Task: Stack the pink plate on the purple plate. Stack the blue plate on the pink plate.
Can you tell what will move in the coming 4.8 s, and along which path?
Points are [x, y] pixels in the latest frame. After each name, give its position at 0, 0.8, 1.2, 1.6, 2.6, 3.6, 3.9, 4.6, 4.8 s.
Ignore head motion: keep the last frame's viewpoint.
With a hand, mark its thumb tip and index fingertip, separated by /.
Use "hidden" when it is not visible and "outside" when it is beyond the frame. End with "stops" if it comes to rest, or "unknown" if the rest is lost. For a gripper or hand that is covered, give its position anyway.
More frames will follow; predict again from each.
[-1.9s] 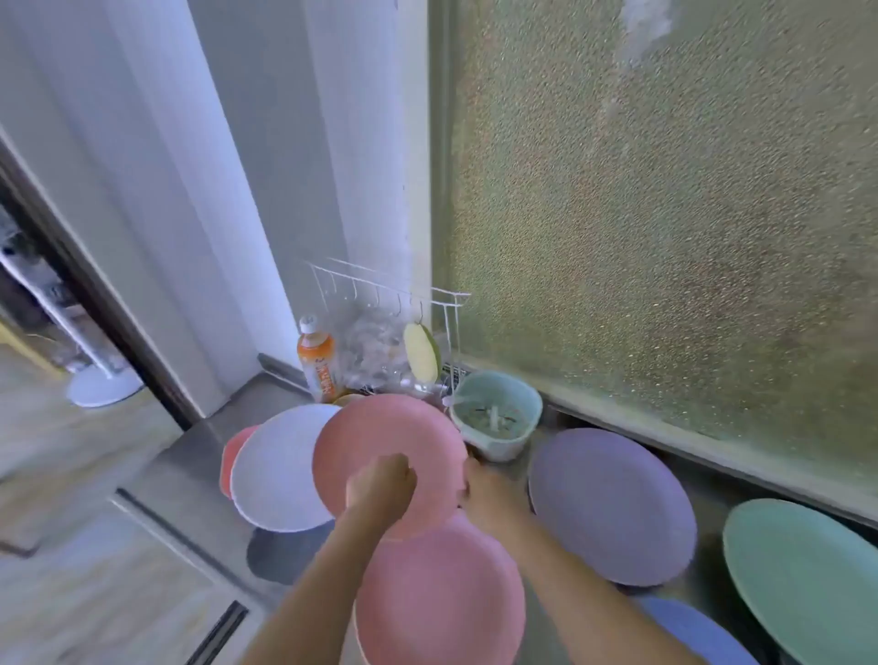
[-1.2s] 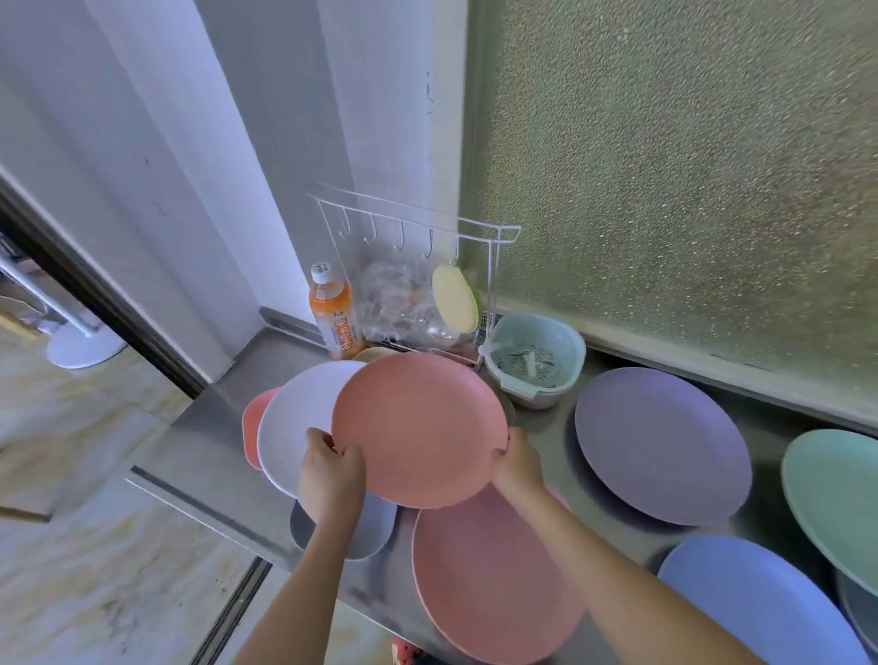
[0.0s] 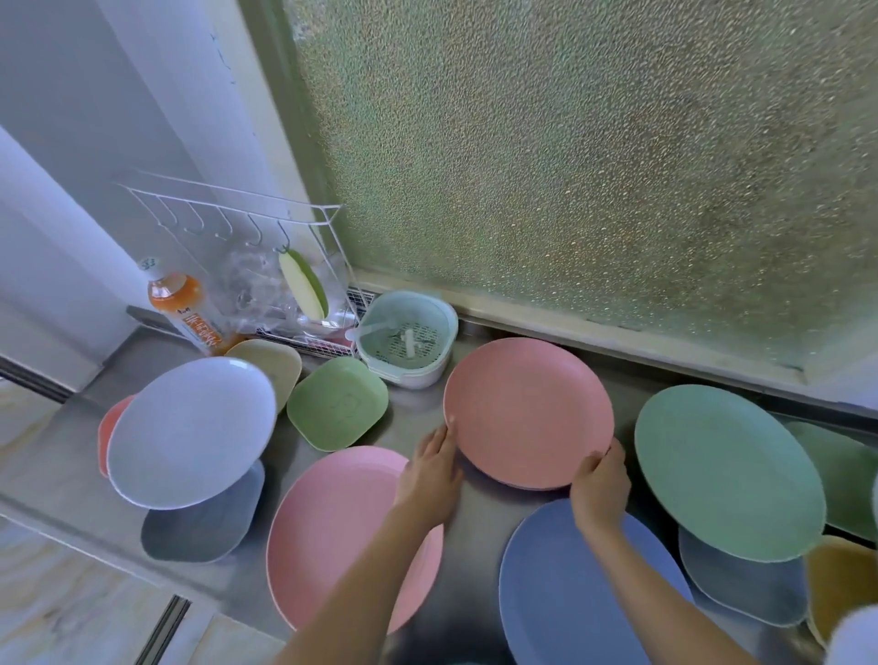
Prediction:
large pink round plate: [528, 413] [525, 413] [525, 413] [525, 413] [525, 413] [528, 415] [527, 417] [493, 452] [489, 458]
smaller pink round plate: [354, 540] [354, 540] [359, 544] [378, 532] [528, 411] [533, 416] [534, 419] [499, 458] [491, 464]
purple round plate: [522, 420] [522, 420] [522, 420] [522, 420] [522, 420] [526, 422] [524, 422] [490, 458] [485, 464]
blue round plate: [590, 592] [590, 592] [590, 592] [590, 592] [590, 592] [590, 592] [590, 592] [610, 655] [582, 613]
left hand: [456, 462]/[451, 415] [384, 468]/[386, 435] [295, 541]/[304, 493] [285, 531]/[285, 511] [483, 518]/[463, 552] [475, 466]/[477, 482] [478, 465]/[480, 482] [442, 497]/[434, 496] [435, 506]/[423, 470]
right hand: [599, 459]/[606, 444] [507, 472]/[512, 454] [438, 516]/[436, 490] [456, 506]/[453, 497] [590, 459]/[596, 457] [588, 470]/[618, 442] [594, 477]/[604, 483] [518, 617]/[526, 618] [501, 635]/[510, 638]

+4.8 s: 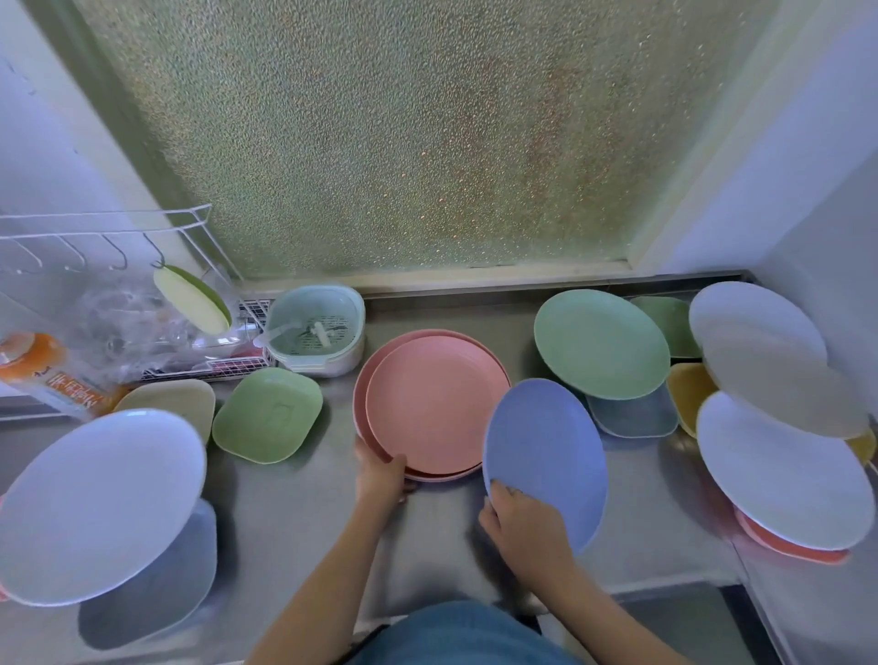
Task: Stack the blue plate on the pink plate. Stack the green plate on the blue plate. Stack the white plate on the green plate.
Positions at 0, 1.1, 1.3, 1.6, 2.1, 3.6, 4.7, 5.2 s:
large pink round plate: [432, 403] [442, 436] [440, 439] [451, 437] [479, 430] [497, 427] stops
blue round plate: [545, 466] [446, 441] [444, 442] [450, 440] [481, 431] hidden hidden hidden
green round plate: [601, 344] [601, 344] [601, 344] [601, 344] [601, 344] [499, 430] [532, 423] [532, 423]
beige round plate: [786, 383] [786, 383] [786, 383] [786, 383] [786, 383] [786, 383] [811, 371] [764, 340]
left hand: [400, 463]/[377, 440] [372, 443]/[386, 425] [376, 443]/[383, 429] [380, 446]/[386, 430] [419, 440]/[417, 416] [426, 443]/[418, 407] [600, 420]/[589, 377] [613, 388]/[582, 361]
right hand: [492, 530]/[500, 528] [430, 508]/[443, 493] [496, 439]/[514, 406] [511, 449]/[529, 409] [542, 437]/[551, 396] [519, 502]/[503, 501] [736, 416]/[742, 395] [714, 410]/[694, 386]

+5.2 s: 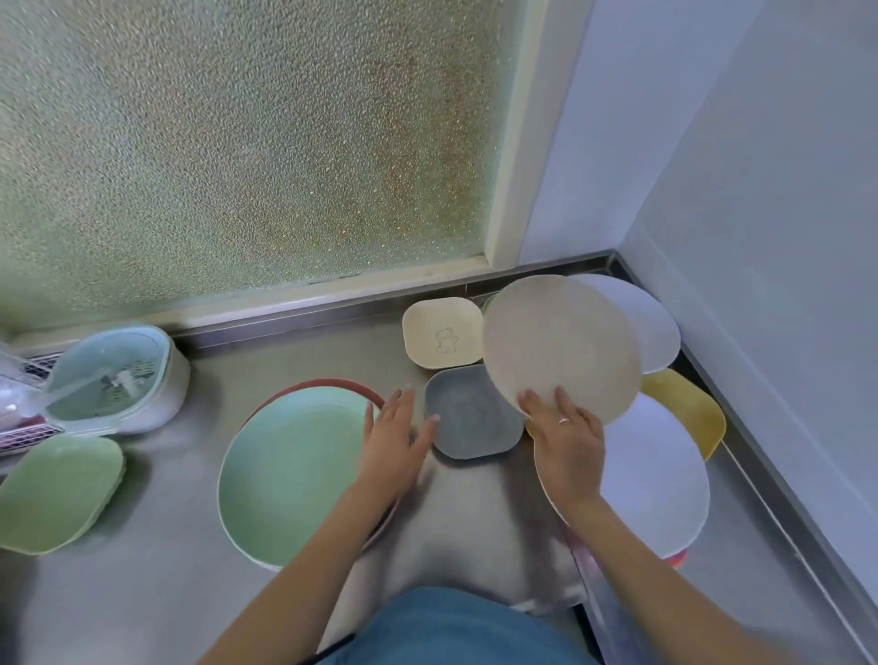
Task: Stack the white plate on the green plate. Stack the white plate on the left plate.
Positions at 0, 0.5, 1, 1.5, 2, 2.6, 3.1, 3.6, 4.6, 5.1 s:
beige round plate: [561, 350] [309, 436] [304, 473] [309, 473] [302, 487] [230, 544] [228, 545] [228, 545] [228, 545] hidden
white round plate: outside outside outside outside outside outside outside outside [175, 510] [244, 538]
left hand: [431, 413]/[409, 383] [231, 442]/[247, 440] [224, 484]/[216, 445] [228, 473]/[228, 442] [217, 490]/[221, 462] [133, 566]/[127, 540] outside outside [22, 544]/[27, 587] [119, 543]/[113, 597]
right hand: [543, 422]/[526, 396] [372, 428]/[378, 378] [388, 430]/[385, 390] [389, 434]/[387, 389] [387, 445]/[384, 404] [319, 474]/[303, 436] [134, 553]/[90, 524] outside [232, 446]/[229, 444] [314, 472]/[315, 446]

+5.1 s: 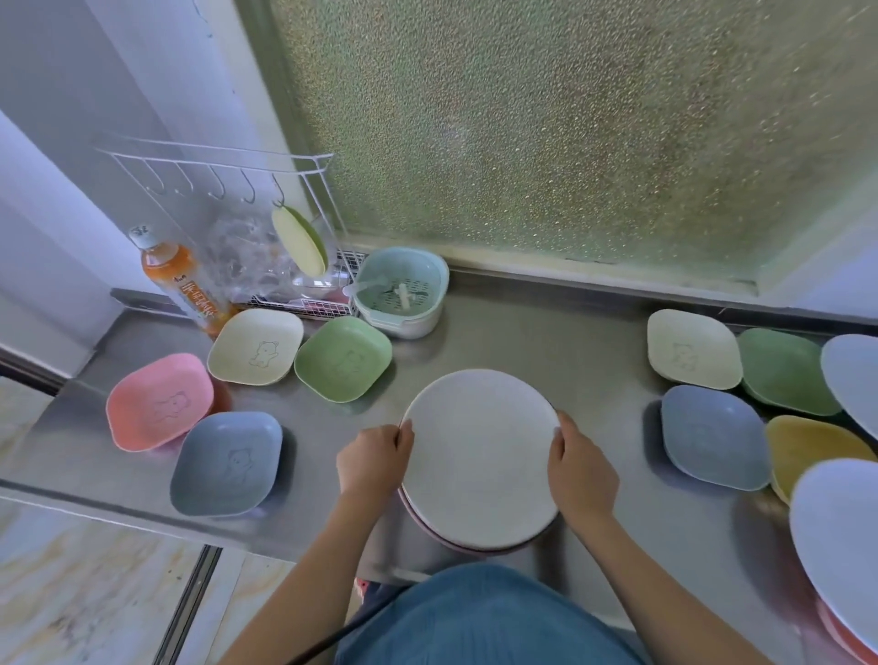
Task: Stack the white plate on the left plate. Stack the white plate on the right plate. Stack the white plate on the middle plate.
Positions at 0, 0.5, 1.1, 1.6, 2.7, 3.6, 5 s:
white round plate: [480, 458] [495, 460] [582, 480] [582, 480] hidden hidden hidden
white round plate: [840, 548] [840, 548] outside outside [596, 480] [607, 459] [607, 459]
white round plate: [853, 381] [853, 381] [853, 381] [853, 381] [853, 381] [853, 381] [684, 382]
left hand: [404, 419]/[393, 458] [430, 417]/[429, 420] [515, 420]/[514, 426] [517, 420]/[516, 426] [513, 408]/[529, 409] [572, 376]/[577, 350] [556, 319]/[561, 335]
right hand: [563, 429]/[560, 406] [578, 440]/[577, 416] [770, 540]/[810, 520] [810, 569]/[817, 513] [562, 565]/[547, 515] [663, 484]/[654, 450] [691, 447]/[674, 421]

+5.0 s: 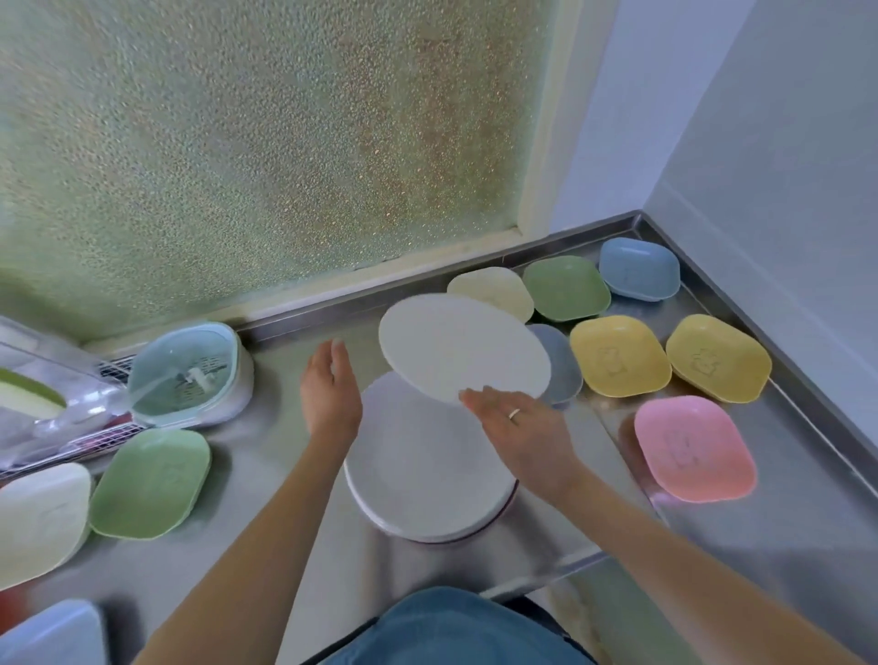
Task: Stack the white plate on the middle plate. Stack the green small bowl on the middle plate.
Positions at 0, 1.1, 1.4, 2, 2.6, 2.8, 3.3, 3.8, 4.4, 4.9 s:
white round plate: [464, 350] [432, 452] [421, 454] [278, 513] [263, 523] stops
small green square bowl: [150, 483] [150, 483] [150, 483] [150, 483] [139, 480] [156, 472] [126, 482] [260, 492] [251, 530] hidden
small blue square bowl: [55, 639] [55, 639] [55, 639] [55, 639] outside outside outside [3, 598] [121, 533] [218, 524]
left hand: [334, 345]/[352, 354] [346, 432]/[355, 397] [332, 444]/[339, 407] [168, 566]/[163, 521] [115, 599]/[83, 626] [122, 629]/[106, 636] [84, 607]/[82, 628] [93, 556]/[61, 595] [196, 541]/[193, 548] [170, 502]/[173, 464]
right hand: [491, 404]/[467, 389] [500, 439]/[516, 407] [493, 437]/[500, 403] [345, 460]/[347, 420] [126, 550]/[130, 528] [141, 535]/[143, 528] [142, 515]/[110, 512] [282, 555]/[271, 545] [206, 482]/[206, 460] [282, 451]/[281, 435]

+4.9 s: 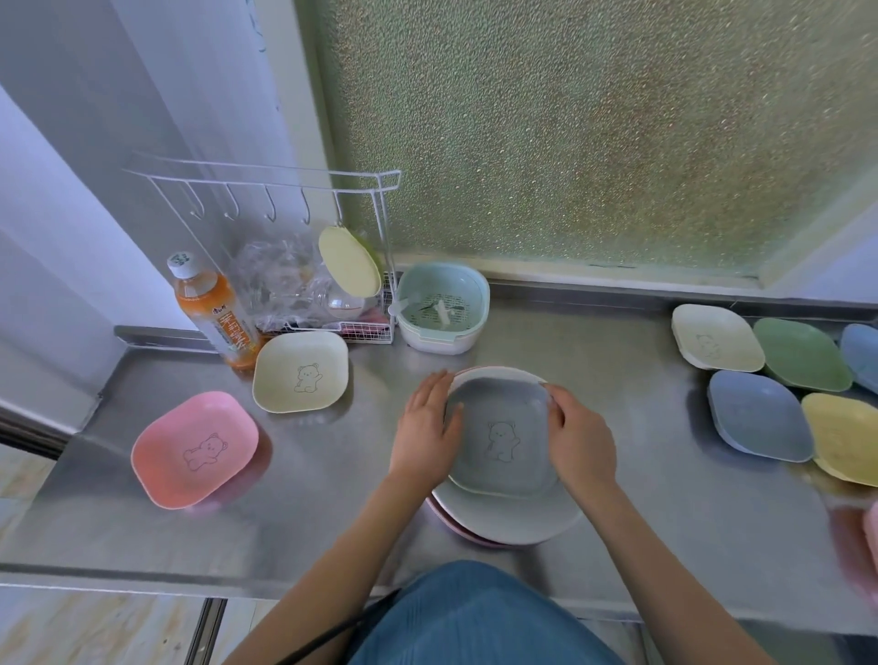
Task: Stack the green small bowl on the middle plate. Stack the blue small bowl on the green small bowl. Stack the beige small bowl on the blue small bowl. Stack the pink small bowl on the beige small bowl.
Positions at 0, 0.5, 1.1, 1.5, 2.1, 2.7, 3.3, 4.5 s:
small beige square bowl: [300, 370] [300, 370] [298, 369] [310, 380] [494, 406] [518, 439] [518, 441] hidden
small pink square bowl: [195, 448] [195, 448] [199, 450] [213, 451] [275, 439] [365, 388] [440, 380] [509, 433]
left hand: [456, 402]/[454, 372] [448, 394]/[445, 359] [256, 467]/[252, 447] [235, 462]/[227, 466] [253, 489]/[230, 483] [339, 440]/[327, 416] [404, 429]/[400, 400] [429, 418]/[415, 392]
right hand: [554, 398]/[543, 384] [551, 400]/[552, 365] [350, 411]/[335, 399] [347, 399]/[322, 390] [539, 475]/[534, 470] [537, 494]/[547, 497] [523, 417]/[526, 384] [584, 443]/[600, 425]

